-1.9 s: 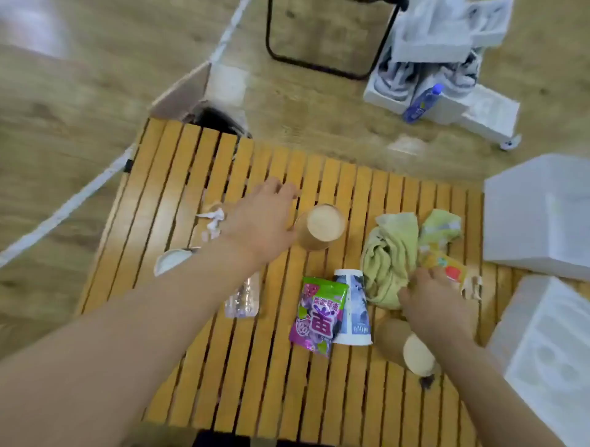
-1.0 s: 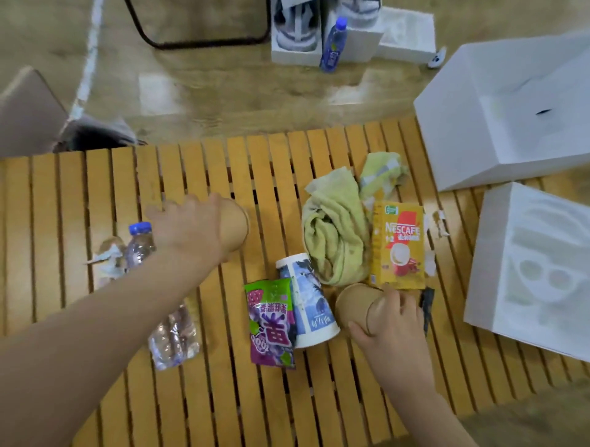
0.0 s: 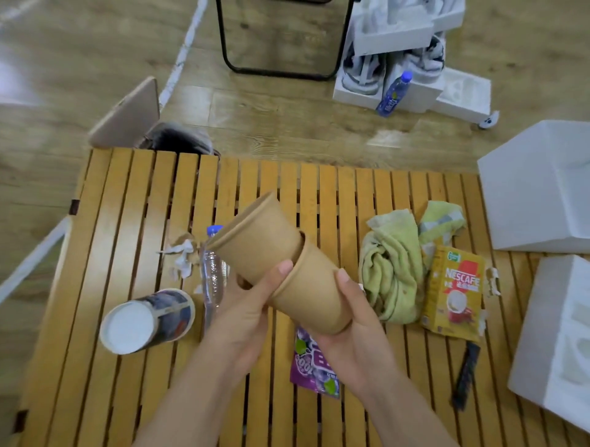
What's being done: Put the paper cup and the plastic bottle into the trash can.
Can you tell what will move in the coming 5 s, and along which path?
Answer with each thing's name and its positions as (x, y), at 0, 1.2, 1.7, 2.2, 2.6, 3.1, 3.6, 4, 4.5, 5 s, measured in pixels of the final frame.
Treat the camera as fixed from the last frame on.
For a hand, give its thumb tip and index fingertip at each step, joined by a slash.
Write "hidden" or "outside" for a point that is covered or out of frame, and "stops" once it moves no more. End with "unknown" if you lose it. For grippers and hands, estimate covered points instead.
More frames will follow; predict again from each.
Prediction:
brown paper cup: (255, 238) (231, 258) (247, 266) (267, 273) stops
brown paper cup: (312, 288) (254, 269) (273, 276) hidden hidden hidden hidden hidden hidden hidden
blue and white printed paper cup: (357, 329) (357, 329) (344, 323) (360, 302) (356, 292) (360, 347) (371, 350) (367, 331) (370, 331) (390, 349)
dark anime-print paper cup: (147, 321) (147, 321) (147, 321) (147, 321) (147, 321) (148, 325) (122, 279) (68, 256) (125, 270) (399, 348)
left hand: (300, 275)/(272, 239) (241, 258)/(206, 234) (262, 270)/(226, 240) (282, 309)/(249, 236) (269, 321)/(247, 239) (175, 340)/(157, 290) (71, 281)/(113, 286) (36, 278)/(115, 254) (228, 332)/(191, 247) (386, 364)/(378, 308)
right hand: (334, 273)/(315, 265) (338, 331)/(371, 308) (334, 313)/(358, 293) (341, 294)/(369, 284) (327, 293)/(353, 265) (329, 358)/(350, 310) (354, 350)/(371, 315) (334, 298)/(367, 282) (386, 295)/(378, 298) (438, 302)/(395, 307)

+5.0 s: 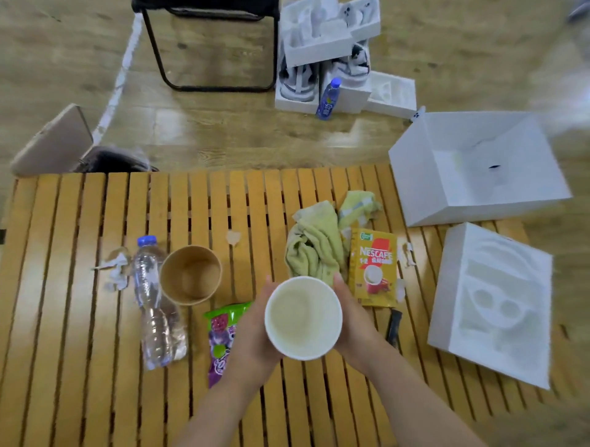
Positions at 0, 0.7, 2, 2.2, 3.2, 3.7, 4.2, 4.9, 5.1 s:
brown paper cup: (192, 275) (192, 275) (40, 258) (13, 271) (24, 279) stops
blue and white printed paper cup: (303, 321) (293, 320) (242, 252) (190, 218) (52, 225) stops
dark anime-print paper cup: (303, 317) (294, 316) (245, 244) (188, 208) (14, 208) stops
clear plastic bottle with blue cap: (159, 304) (159, 304) (159, 304) (159, 304) (159, 304) (159, 298) (130, 238) (123, 246) (114, 250)
left hand: (299, 334)/(286, 286) (272, 303)/(284, 284) (29, 286)/(9, 248) (5, 298)/outside (6, 332)/(27, 335) (182, 296)/(145, 282) (168, 242)/(142, 233) (141, 265)/(111, 238) (90, 275)/(79, 245)
right hand: (337, 274)/(306, 285) (312, 306)/(300, 289) (266, 250)/(259, 232) (216, 216)/(206, 198) (88, 200)/(103, 209) (275, 291)/(282, 276) (319, 317)/(315, 300) (195, 259)/(189, 240) (133, 262)/(111, 203)

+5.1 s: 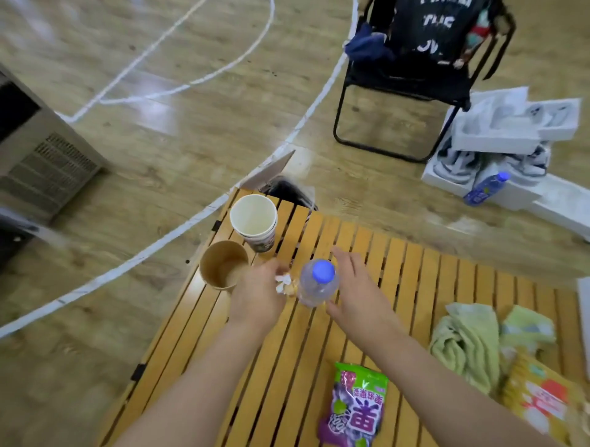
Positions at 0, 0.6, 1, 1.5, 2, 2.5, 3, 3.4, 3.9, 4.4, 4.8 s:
brown paper cup: (225, 265) (232, 263) (204, 220) (174, 168) (234, 156) (252, 191) (239, 188) (271, 224) (286, 148) outside outside
brown paper cup: hidden hidden hidden hidden hidden hidden hidden hidden (264, 167) (241, 16) outside
blue and white printed paper cup: (259, 236) (259, 236) (259, 236) (259, 236) hidden hidden hidden hidden (249, 183) (220, 62) outside
dark anime-print paper cup: (254, 218) (254, 218) (254, 218) (254, 218) (254, 218) (251, 227) (249, 234) (248, 240) (257, 180) (235, 50) outside
clear plastic bottle with blue cap: (317, 283) (303, 279) (296, 279) (293, 274) (313, 276) stops
left hand: (286, 291)/(289, 265) (230, 292)/(231, 286) (203, 239)/(204, 241) (180, 171)/(163, 170) (223, 181)/(216, 179) (220, 215)/(217, 215) (230, 200)/(247, 169) (246, 256)/(267, 226) (246, 195)/(270, 167) (215, 76)/(244, 38) outside
right hand: (325, 298)/(331, 246) (297, 285)/(301, 258) (294, 283)/(301, 260) (278, 283)/(302, 258) (258, 241)/(279, 218) (251, 243)/(281, 221) (262, 252)/(287, 221) (264, 267)/(283, 243) (237, 194)/(270, 177) (248, 148)/(290, 115) (267, 73)/(303, 56)

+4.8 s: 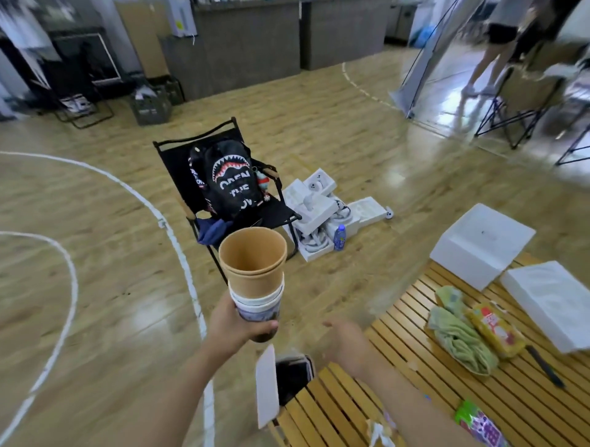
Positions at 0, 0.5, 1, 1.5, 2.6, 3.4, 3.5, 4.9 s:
brown paper cup: (253, 256) (235, 218) (254, 168) (309, 163) (434, 335) (425, 320) (412, 322) (288, 362)
brown paper cup: (254, 282) (243, 250) (260, 200) (308, 194) (406, 338) hidden hidden hidden
blue and white printed paper cup: (259, 316) (229, 268) (242, 210) (287, 193) (399, 324) (397, 326) (385, 326) hidden
dark anime-print paper cup: (257, 300) (234, 258) (248, 202) (294, 189) (402, 327) (400, 326) (388, 327) hidden
clear plastic bottle with blue cap: (412, 407) (412, 407) (412, 407) (412, 407) (412, 407) (363, 348) (348, 342) (268, 381)
left hand: (277, 329)/(259, 291) (243, 289)/(244, 258) (252, 231)/(257, 206) (286, 215)/(302, 200) (379, 329)/(404, 339) (384, 332)/(409, 338) (374, 329)/(397, 339) (288, 356)/(296, 368)
right hand: (321, 354)/(318, 324) (301, 298)/(305, 283) (303, 250)/(313, 240) (324, 256)/(330, 254) (355, 375)/(369, 398) (365, 330)/(376, 340) (354, 328)/(360, 340) (278, 375)/(273, 393)

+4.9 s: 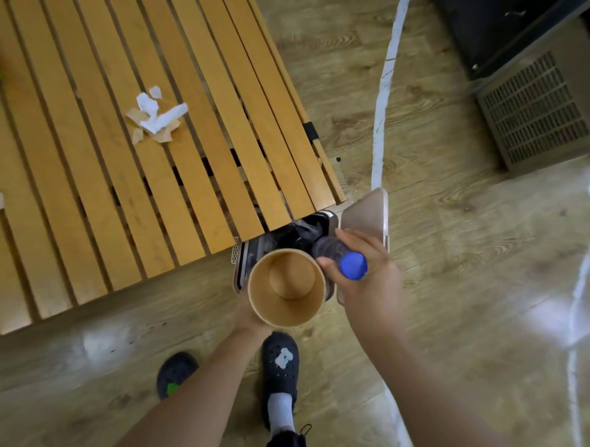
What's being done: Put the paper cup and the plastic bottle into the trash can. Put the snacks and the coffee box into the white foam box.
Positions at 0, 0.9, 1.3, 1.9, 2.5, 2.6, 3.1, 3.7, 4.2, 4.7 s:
brown paper cup: (287, 288) (291, 244) (291, 244) (276, 264) (268, 263) (271, 258) (240, 256) hidden hidden hidden
clear plastic bottle with blue cap: (339, 257) (318, 233) (300, 254) (316, 242) (299, 247) (297, 245) (282, 229) hidden hidden hidden
left hand: (277, 306)/(265, 282) (261, 278)/(267, 252) (238, 269)/(241, 258) (288, 291)/(278, 290) (278, 288)/(275, 291) (273, 282)/(271, 285) (131, 260)/(143, 270) outside outside outside
right hand: (321, 260)/(336, 232) (305, 224)/(320, 208) (304, 246)/(320, 231) (323, 228)/(337, 220) (300, 244)/(306, 232) (294, 250)/(297, 235) (239, 287)/(235, 296) outside outside outside

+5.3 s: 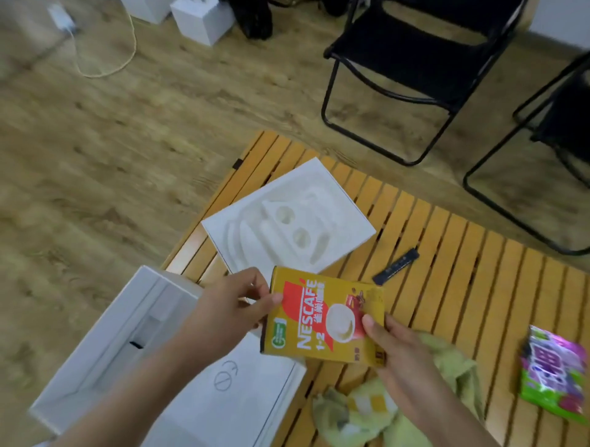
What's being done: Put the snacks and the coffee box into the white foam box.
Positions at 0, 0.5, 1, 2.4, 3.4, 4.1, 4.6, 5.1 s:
yellow Nescafe coffee box: (324, 316) (194, 301) (278, 205) (572, 316) outside outside outside outside
white molded foam box: (289, 226) (289, 226) (292, 241) outside outside outside stops
purple and green snack bag: (555, 373) (555, 373) (555, 373) (555, 373) (555, 373) (555, 373) (555, 373) (560, 358)
left hand: (279, 293)/(261, 301) (156, 264)/(149, 290) (247, 209)/(252, 214) (569, 289)/(528, 281) outside outside (425, 353)/(419, 355) (395, 355)/(398, 360)
right hand: (364, 315)/(351, 303) (238, 327)/(251, 308) (330, 233)/(328, 232) outside outside outside (581, 446)/outside (540, 393)/(540, 366)

